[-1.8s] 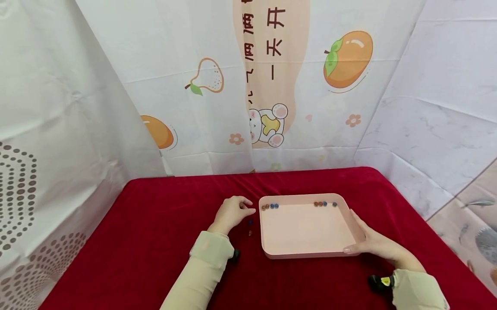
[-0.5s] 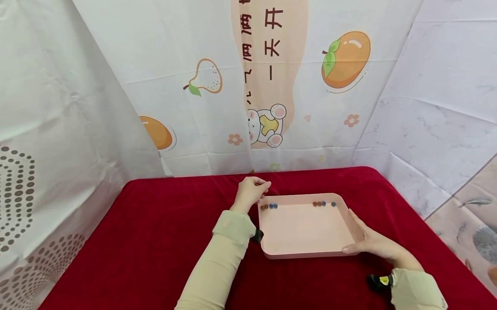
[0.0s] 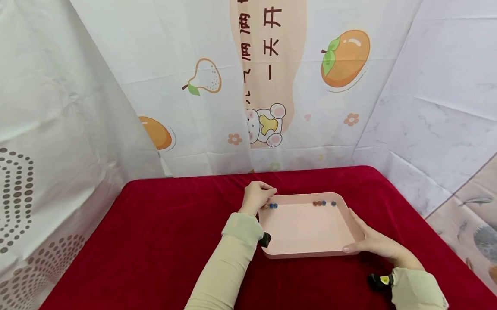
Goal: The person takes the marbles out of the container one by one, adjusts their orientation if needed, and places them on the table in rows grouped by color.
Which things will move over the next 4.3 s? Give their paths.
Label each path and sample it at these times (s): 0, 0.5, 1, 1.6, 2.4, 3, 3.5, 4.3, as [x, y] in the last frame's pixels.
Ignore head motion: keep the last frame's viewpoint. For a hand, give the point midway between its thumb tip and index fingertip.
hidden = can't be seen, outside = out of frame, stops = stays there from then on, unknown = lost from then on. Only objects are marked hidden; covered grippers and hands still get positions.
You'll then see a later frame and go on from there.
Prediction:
blue glass marble: [276, 205] hidden hidden hidden hidden hidden hidden [286, 200]
left hand: [275, 192] [280, 197] [280, 200] [277, 206] [274, 206] [275, 209] [277, 212] [287, 204]

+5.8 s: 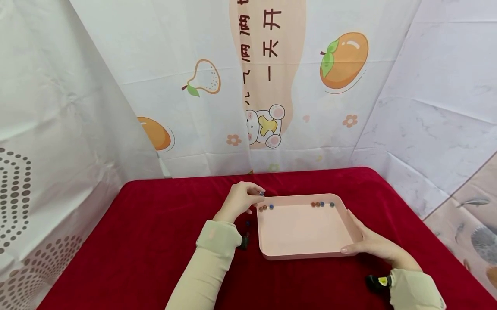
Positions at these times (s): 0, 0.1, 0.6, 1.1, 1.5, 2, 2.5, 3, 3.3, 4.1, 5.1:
blue glass marble: [262, 194] [259, 195] [251, 204] [246, 212] [243, 217] [241, 220] stops
left hand: [263, 197] [261, 199] [252, 208] [247, 216] [243, 221] [241, 224] [239, 224] [239, 226] [239, 226] [238, 224] [253, 200]

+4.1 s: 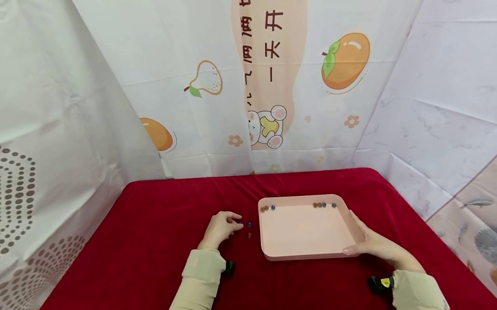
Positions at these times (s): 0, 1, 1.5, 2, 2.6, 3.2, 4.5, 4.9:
blue glass marble: [273, 208] [273, 208] [273, 208] [273, 208] hidden hidden hidden [277, 192]
left hand: [239, 224] [254, 201] [270, 198] [272, 199] [270, 206] [268, 205] [279, 201] [280, 195]

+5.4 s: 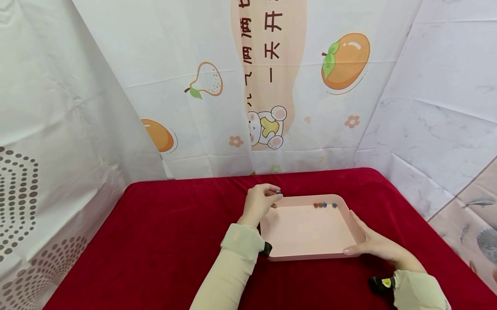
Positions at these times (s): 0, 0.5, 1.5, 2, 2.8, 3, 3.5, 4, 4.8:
blue glass marble: [278, 192] [270, 194] [252, 204] [243, 209] [236, 213] [234, 214] [233, 217] [231, 220] [231, 222]
left hand: [281, 193] [273, 196] [253, 206] [244, 211] [235, 216] [234, 216] [233, 219] [233, 222] [232, 224]

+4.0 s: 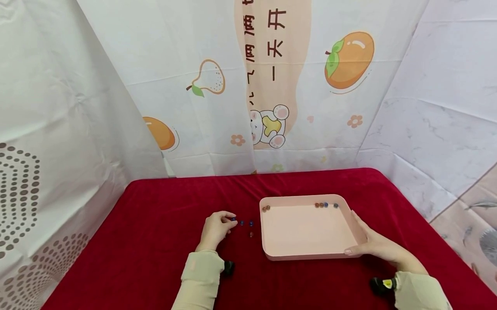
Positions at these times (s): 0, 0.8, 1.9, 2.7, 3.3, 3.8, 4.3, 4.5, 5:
left hand: [234, 221] [233, 223] [234, 213] [250, 205] [263, 198] [266, 205] [264, 211] stops

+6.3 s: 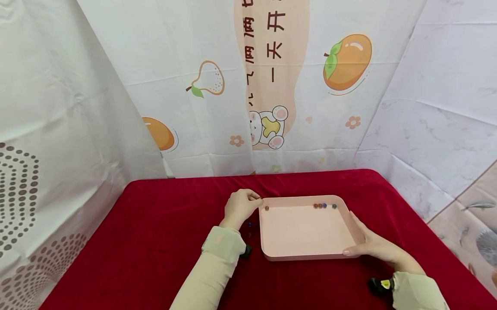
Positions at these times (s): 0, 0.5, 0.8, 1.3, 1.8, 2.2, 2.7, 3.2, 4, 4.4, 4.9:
amber glass marble: [256, 198] [247, 206] [242, 212] [241, 220] [240, 225] [240, 229] [239, 231] [239, 232] hidden hidden hidden
left hand: [259, 203] [249, 209] [244, 215] [241, 224] [241, 229] [241, 234] [240, 235] [241, 235] [241, 230] [242, 226] [246, 220]

